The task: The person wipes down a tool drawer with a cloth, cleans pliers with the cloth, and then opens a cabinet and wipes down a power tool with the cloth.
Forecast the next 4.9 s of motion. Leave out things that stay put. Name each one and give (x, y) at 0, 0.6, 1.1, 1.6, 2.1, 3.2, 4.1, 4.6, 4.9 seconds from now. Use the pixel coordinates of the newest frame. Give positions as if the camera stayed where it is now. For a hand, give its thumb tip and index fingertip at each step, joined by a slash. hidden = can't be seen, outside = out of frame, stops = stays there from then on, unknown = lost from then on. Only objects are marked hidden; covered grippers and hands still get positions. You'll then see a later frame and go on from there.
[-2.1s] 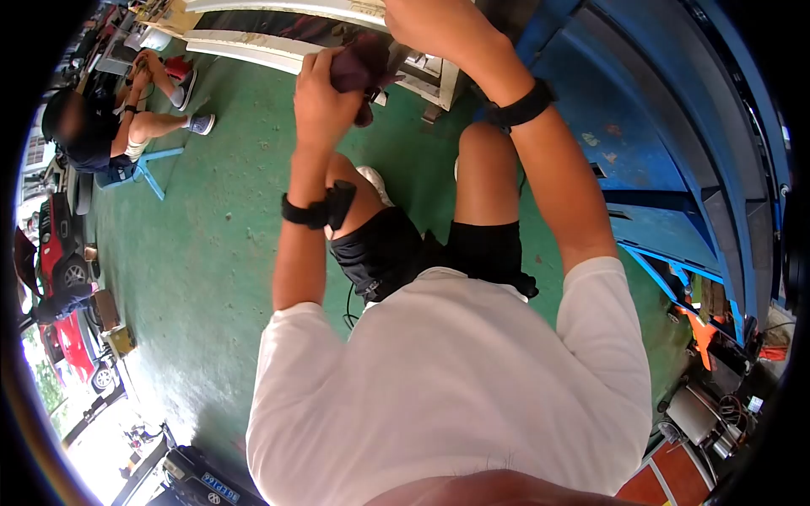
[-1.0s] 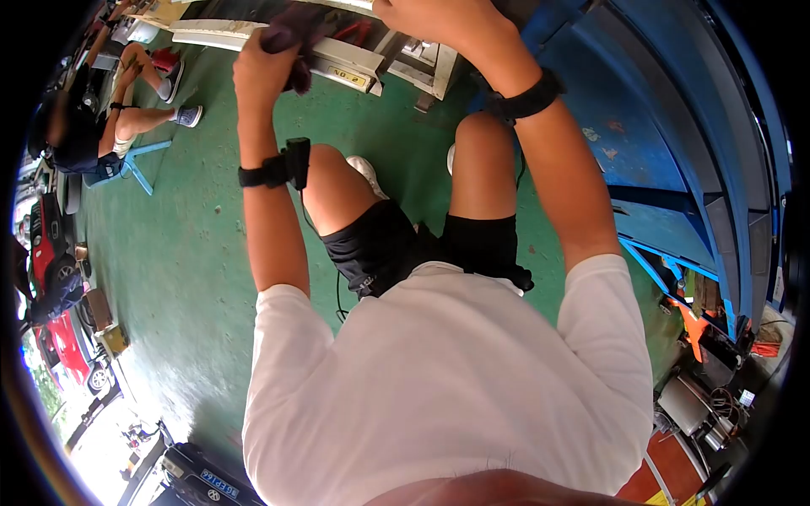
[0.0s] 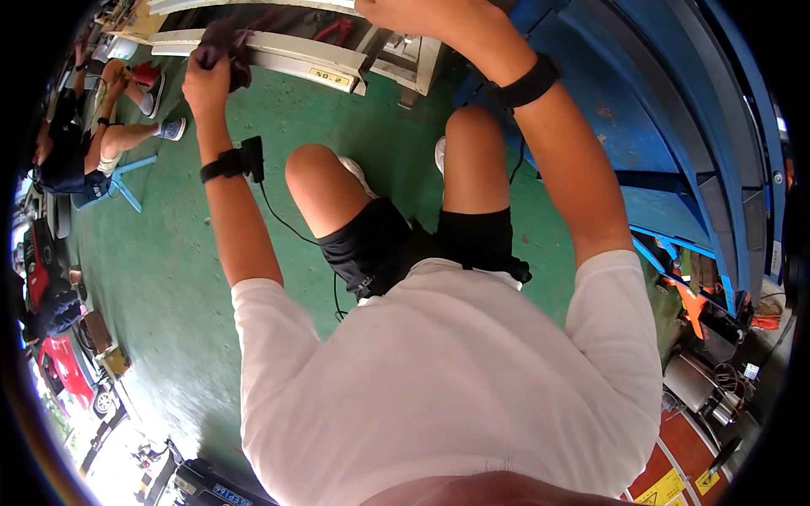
maroon cloth: (224, 48) (257, 65) (310, 92) (220, 68) (319, 93) (446, 17) outside outside outside
left hand: (225, 47)/(207, 50) (263, 70)/(236, 59) (304, 103)/(301, 64) (214, 81)/(209, 51) (317, 108)/(300, 64) (366, 28)/(346, 10) (310, 9)/outside outside outside
right hand: outside outside outside outside outside (459, 21)/outside outside outside outside

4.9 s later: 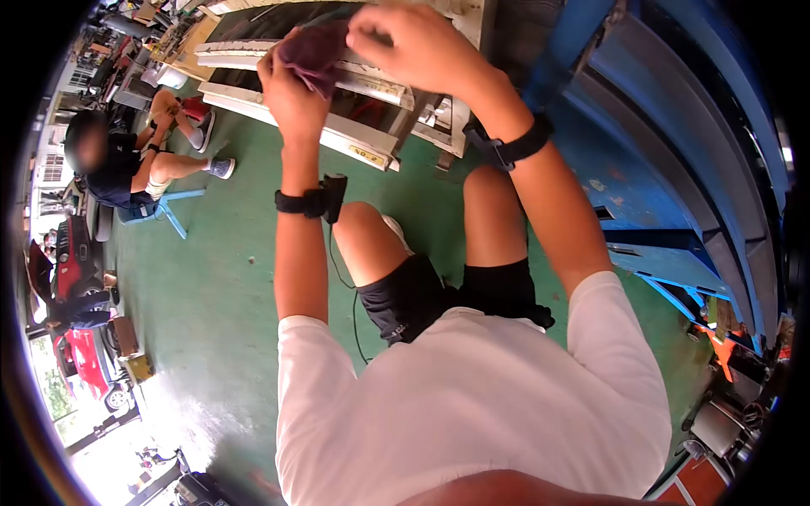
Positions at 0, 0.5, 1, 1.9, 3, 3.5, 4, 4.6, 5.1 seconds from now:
maroon cloth: (313, 53) (225, 40) (211, 41) (305, 50) (238, 58) (229, 54) (302, 82) (272, 129) (355, 156)
left hand: (329, 62)/(302, 31) (232, 45)/(214, 46) (213, 39)/(198, 44) (306, 55)/(288, 33) (251, 72)/(231, 58) (237, 59)/(214, 54) (318, 96)/(289, 69) (267, 122)/(241, 120) (364, 157)/(334, 136)
right hand: (360, 41)/(372, 46) (356, 52)/(371, 59) (349, 54)/(361, 57) (347, 58)/(362, 60) (348, 56)/(367, 57) (349, 56)/(366, 57) (348, 58)/(364, 57) (367, 71)/(376, 63) (379, 73)/(382, 69)

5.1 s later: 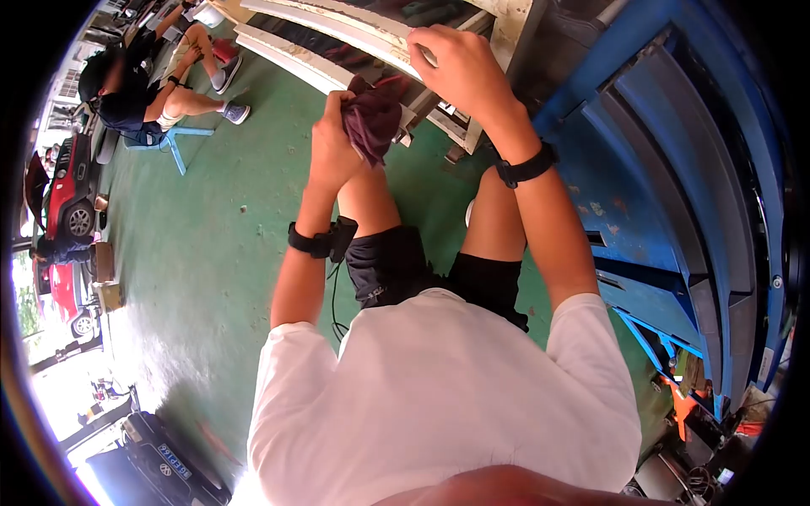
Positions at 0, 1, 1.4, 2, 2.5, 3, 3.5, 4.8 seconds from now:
maroon cloth: (372, 121) (313, 81) (367, 123) (335, 104) (382, 174) (347, 126) (376, 145) (440, 163)
left hand: (380, 124)/(356, 98) (311, 71)/(292, 56) (362, 116)/(350, 89) (329, 95)/(322, 74) (375, 165)/(366, 144) (346, 119)/(335, 100) (376, 142)/(364, 119) (424, 146)/(436, 100)
right hand: (415, 48)/(419, 46) (414, 51)/(415, 42) (413, 51)/(416, 44) (416, 48)/(417, 43) (415, 48)/(411, 42) (417, 50)/(412, 43) (416, 49)/(413, 41) (437, 148)/(444, 97)

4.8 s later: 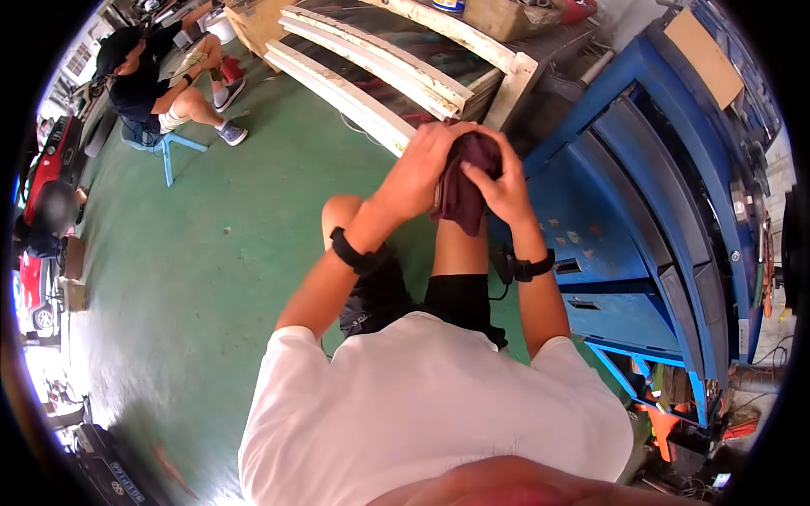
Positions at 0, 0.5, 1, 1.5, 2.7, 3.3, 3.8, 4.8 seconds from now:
maroon cloth: (466, 177) (481, 114) (481, 113) (477, 115) (468, 109) (460, 104) (478, 134) (362, 171)
white pliers drawer with yellow label: (346, 99) (346, 99) (346, 99) (346, 99) (346, 99) (346, 99) (346, 99) (306, 136)
left hand: (455, 162)/(473, 127) (451, 106)/(442, 72) (455, 107)/(442, 72) (455, 112)/(444, 74) (451, 114)/(434, 82) (449, 115)/(439, 77) (452, 163)/(457, 93) (354, 176)/(338, 143)
right hand: (463, 166)/(472, 128) (484, 113)/(501, 95) (483, 113)/(494, 90) (487, 126)/(474, 86) (478, 110)/(464, 79) (473, 117)/(456, 90) (491, 145)/(488, 100) (405, 179)/(401, 163)

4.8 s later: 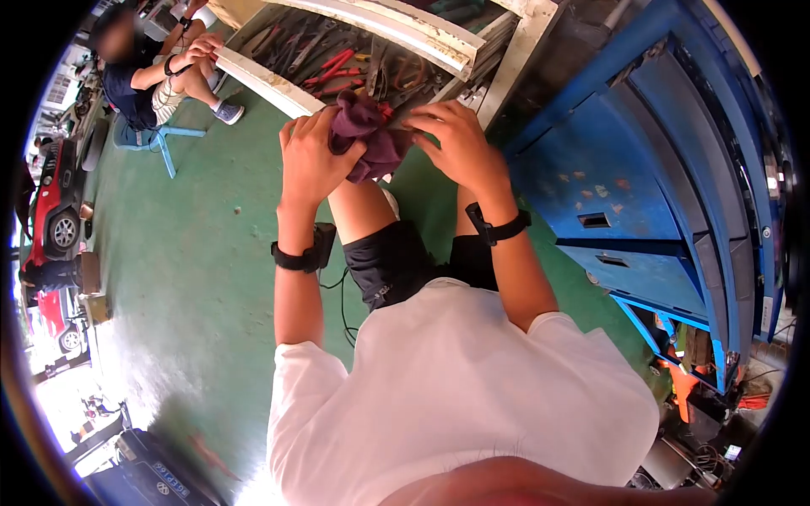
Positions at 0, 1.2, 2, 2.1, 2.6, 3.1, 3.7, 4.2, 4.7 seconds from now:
maroon cloth: (368, 135) (364, 138) (334, 128) (334, 129) (282, 83) (262, 71) (305, 136) (269, 110) (291, 133)
left hand: (360, 141)/(338, 107) (365, 146)/(346, 117) (344, 135)/(319, 130) (341, 136)/(312, 126) (281, 84)/(255, 87) (261, 72)/(239, 74) (294, 147)/(287, 134) (264, 107)/(262, 102) (295, 128)/(287, 122)

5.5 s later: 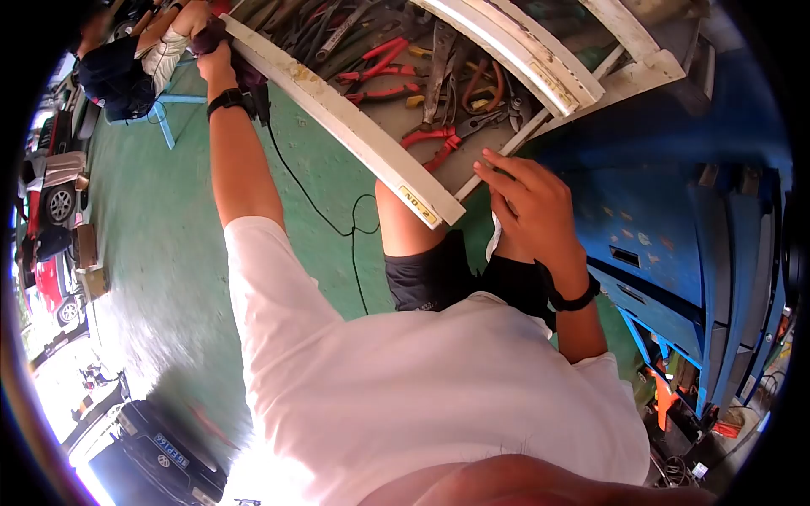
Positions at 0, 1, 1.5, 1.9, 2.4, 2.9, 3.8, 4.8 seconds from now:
maroon cloth: (211, 39) (317, 122) (400, 194) (373, 159) (414, 198) (381, 207) (306, 85) (477, 42)
left hand: (228, 36)/(208, 53) (332, 122)/(316, 110) (416, 206)/(409, 192) (395, 168)/(359, 147) (436, 213)/(400, 185) (411, 211)/(392, 184) (313, 76)/(274, 19) (311, 81)/(309, 66)
right hand: (497, 190)/(483, 171) (484, 192)/(487, 182) (489, 196)/(483, 163) (491, 198)/(484, 159) (490, 196)/(483, 158) (487, 209)/(490, 159) (361, 96)/(262, 41) (468, 36)/outside

